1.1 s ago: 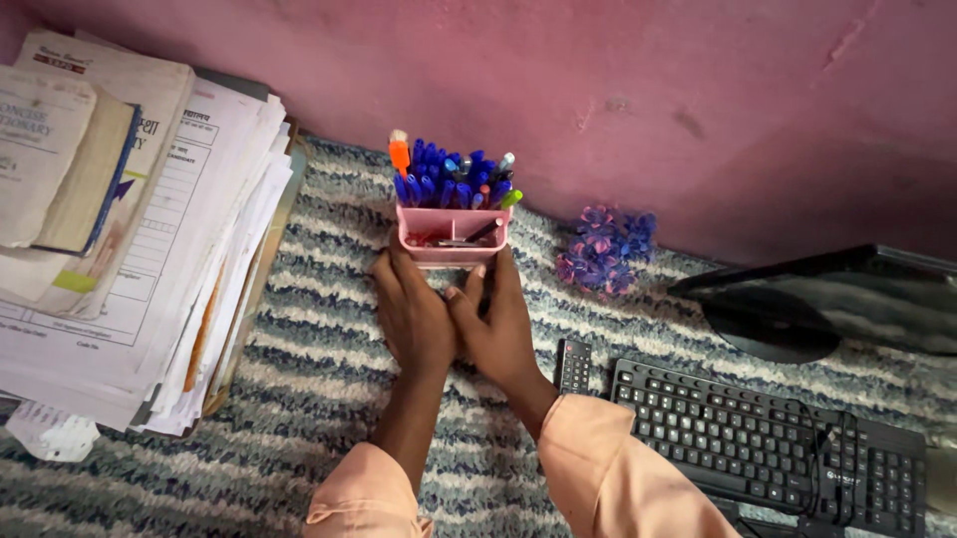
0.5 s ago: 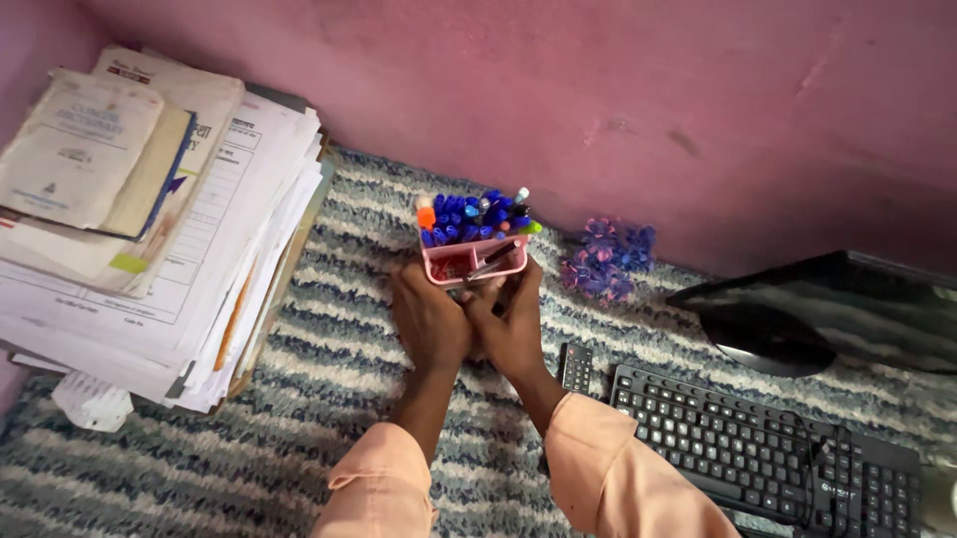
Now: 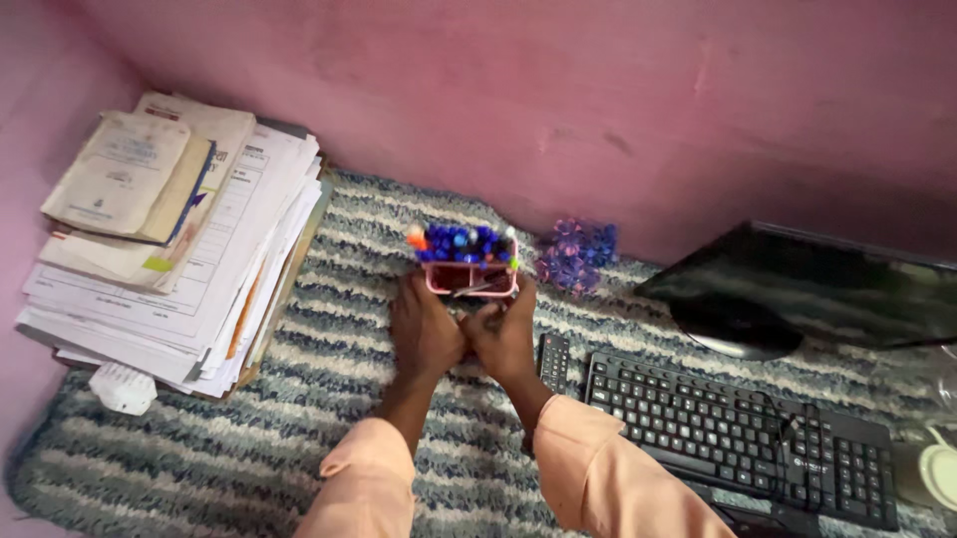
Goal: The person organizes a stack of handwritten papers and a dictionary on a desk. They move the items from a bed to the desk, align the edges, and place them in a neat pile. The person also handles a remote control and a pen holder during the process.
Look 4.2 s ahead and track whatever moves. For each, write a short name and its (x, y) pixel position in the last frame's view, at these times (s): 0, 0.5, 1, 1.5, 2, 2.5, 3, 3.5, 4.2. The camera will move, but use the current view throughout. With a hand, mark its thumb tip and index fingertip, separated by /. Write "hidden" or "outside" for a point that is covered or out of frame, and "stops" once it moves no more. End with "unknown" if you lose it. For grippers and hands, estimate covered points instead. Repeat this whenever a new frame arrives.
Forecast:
pink pen holder with pens: (470, 266) (481, 365) outside outside outside outside stops
left hand: (474, 305)/(424, 271) (512, 395)/(429, 365) outside outside outside outside outside outside outside
right hand: (464, 313)/(504, 269) (491, 408)/(527, 345) outside outside outside outside outside outside outside

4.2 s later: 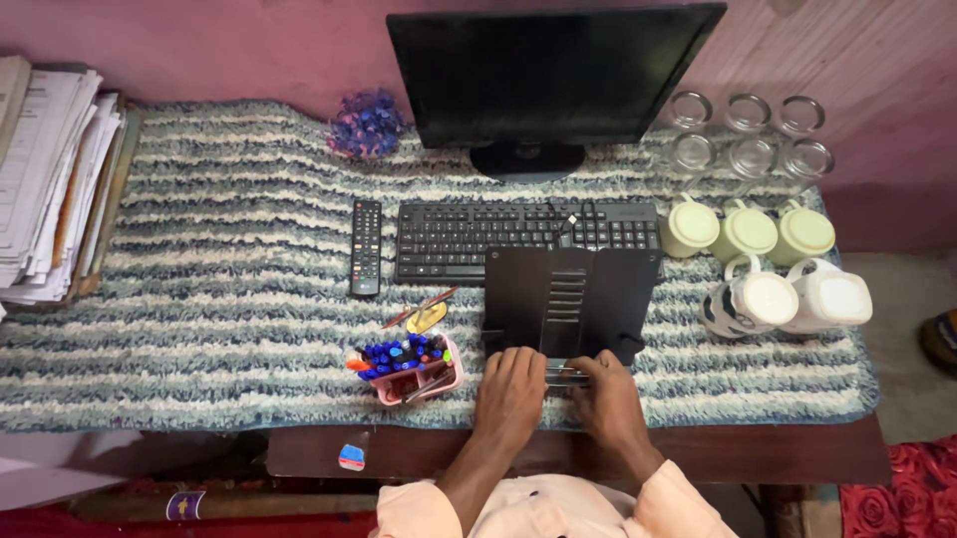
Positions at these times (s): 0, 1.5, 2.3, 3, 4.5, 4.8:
black book stand: (565, 311) (288, 151) (198, 168) (200, 123) (171, 68) (166, 69)
left hand: (545, 381)/(542, 366) (285, 240)/(267, 212) (211, 245)/(190, 216) (199, 208)/(180, 177) (181, 165)/(163, 129) (175, 169)/(159, 129)
right hand: (575, 389)/(568, 370) (318, 240)/(305, 220) (246, 240)/(233, 218) (253, 199)/(244, 190) (232, 168)/(221, 143) (231, 171)/(216, 141)

